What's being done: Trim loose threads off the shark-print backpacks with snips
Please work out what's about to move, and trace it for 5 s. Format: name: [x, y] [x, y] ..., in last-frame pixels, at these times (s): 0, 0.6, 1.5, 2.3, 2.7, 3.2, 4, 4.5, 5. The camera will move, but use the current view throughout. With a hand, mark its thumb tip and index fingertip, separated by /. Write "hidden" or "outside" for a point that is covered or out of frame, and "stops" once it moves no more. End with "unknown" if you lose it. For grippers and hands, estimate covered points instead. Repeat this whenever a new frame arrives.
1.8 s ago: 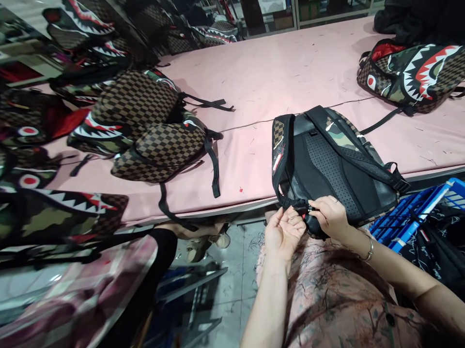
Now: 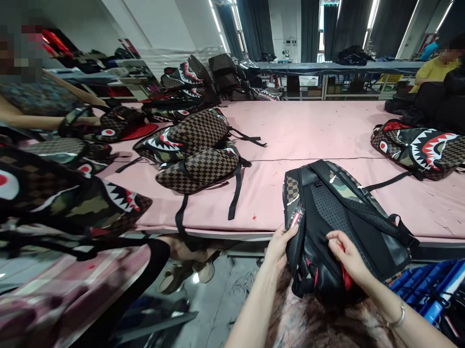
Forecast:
shark-print backpack with black padded back: [340, 230] [334, 228] [323, 228] [312, 228] [309, 226] [307, 227] stops
red-handled thread snips: [344, 271] [325, 231] [311, 220] [300, 204] [293, 203] [287, 210] [291, 203] [287, 204] [281, 213]
left hand: [301, 227]/[300, 220] [300, 229]/[298, 221] [295, 230]/[295, 221] [277, 237]/[278, 224] [276, 238]/[278, 226] [280, 234]/[283, 222] [270, 235]/[278, 216] stops
right hand: [328, 244]/[326, 241] [315, 229]/[318, 227] [305, 223]/[306, 223] [295, 212]/[297, 210] [290, 210]/[292, 210] [283, 220]/[284, 219] [293, 205]/[289, 202] [289, 208]/[285, 205] [283, 217]/[280, 215]

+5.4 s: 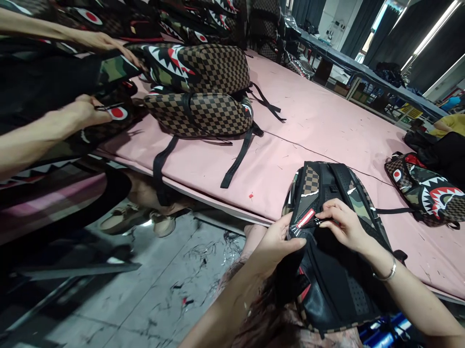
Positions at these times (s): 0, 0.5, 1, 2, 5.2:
shark-print backpack with black padded back: [337, 247] [349, 251] [354, 251] [358, 247] [352, 242]
red-handled thread snips: [320, 221] [334, 231] [347, 241] [349, 242] [432, 320]
left hand: [312, 242]/[313, 212] [329, 246]/[326, 216] [342, 246]/[336, 220] [341, 240]/[320, 212] unknown
right hand: [322, 223]/[316, 218] [339, 234]/[333, 227] [355, 248]/[348, 236] [356, 249]/[350, 240] [411, 317]/[397, 281]

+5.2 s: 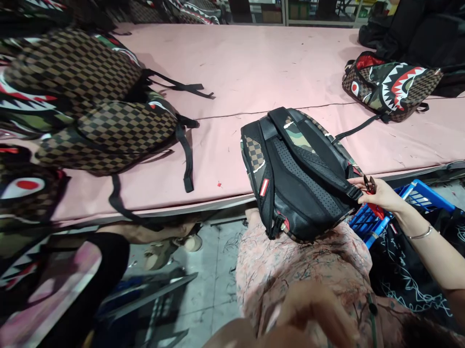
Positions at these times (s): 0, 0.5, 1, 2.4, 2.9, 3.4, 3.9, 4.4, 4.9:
shark-print backpack with black padded back: [302, 174] [301, 173] [302, 172] [280, 169] [279, 167] [282, 167] [284, 167] [285, 168] [289, 167]
red-handled thread snips: [373, 195] [370, 197] [370, 198] [326, 219] [330, 188] [320, 194] [321, 210] [316, 211] [325, 188]
right hand: [356, 202]/[347, 183] [354, 202]/[347, 183] [353, 202]/[347, 183] [310, 218]/[304, 208] [330, 194]/[326, 184] [321, 196]/[316, 192] [308, 216]/[309, 212] [314, 217]/[312, 211] [326, 191]/[321, 186]

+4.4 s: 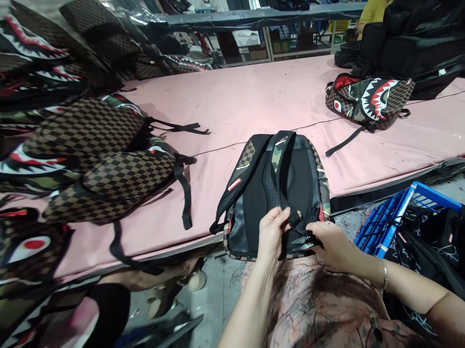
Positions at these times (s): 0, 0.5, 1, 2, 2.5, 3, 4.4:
red-handled thread snips: [312, 235] [317, 210] [315, 213] [318, 213] [319, 213] [323, 217] [323, 215]
left hand: [294, 210]/[289, 217] [296, 213]/[293, 217] [301, 212]/[297, 219] [299, 213]/[294, 217] [301, 214]/[297, 217] [303, 214]/[297, 219] [308, 215]/[300, 224]
right hand: [311, 241]/[308, 236] [318, 213]/[313, 208] [316, 214]/[310, 211] [322, 215]/[318, 212] [319, 216]/[315, 213] [324, 220]/[320, 216] [325, 215]/[320, 213]

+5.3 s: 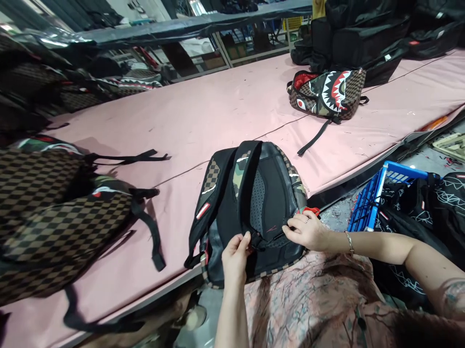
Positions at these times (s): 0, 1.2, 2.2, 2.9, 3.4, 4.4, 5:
shark-print backpack with black padded back: [251, 213] [242, 220] [236, 224] [236, 223] [243, 219] stops
red-handled thread snips: [305, 216] [299, 239] [276, 264] [282, 253] [280, 240] [282, 248] [282, 248]
left hand: [252, 233]/[246, 246] [283, 270]/[284, 259] [257, 280]/[266, 286] [256, 281]/[263, 282] [268, 276]/[270, 264] [262, 272]/[265, 263] [265, 269]/[268, 262]
right hand: [292, 231]/[285, 231] [277, 251]/[292, 250] [278, 269]/[268, 262] [275, 260]/[270, 255] [268, 250]/[274, 245] [287, 252]/[283, 247] [287, 251]/[283, 246]

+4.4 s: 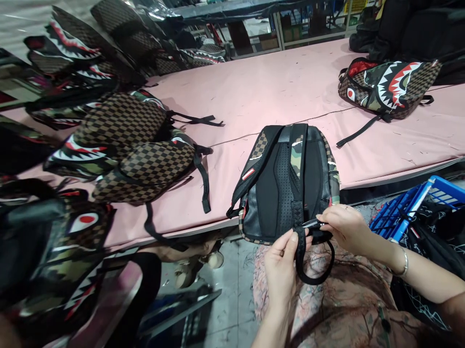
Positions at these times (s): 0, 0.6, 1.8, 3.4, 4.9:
shark-print backpack with black padded back: [288, 186] [289, 185] [292, 184] [290, 191] [286, 201]
red-handled thread snips: [317, 222] [319, 221] [334, 210] [320, 232] [341, 189]
left hand: [300, 235]/[299, 230] [303, 233]/[302, 230] [304, 223]/[299, 234] [300, 221]/[296, 235] unknown
right hand: [322, 227]/[317, 222] [324, 225]/[319, 221] [326, 213]/[323, 202] [316, 234]/[311, 235] [331, 175]/[332, 171]

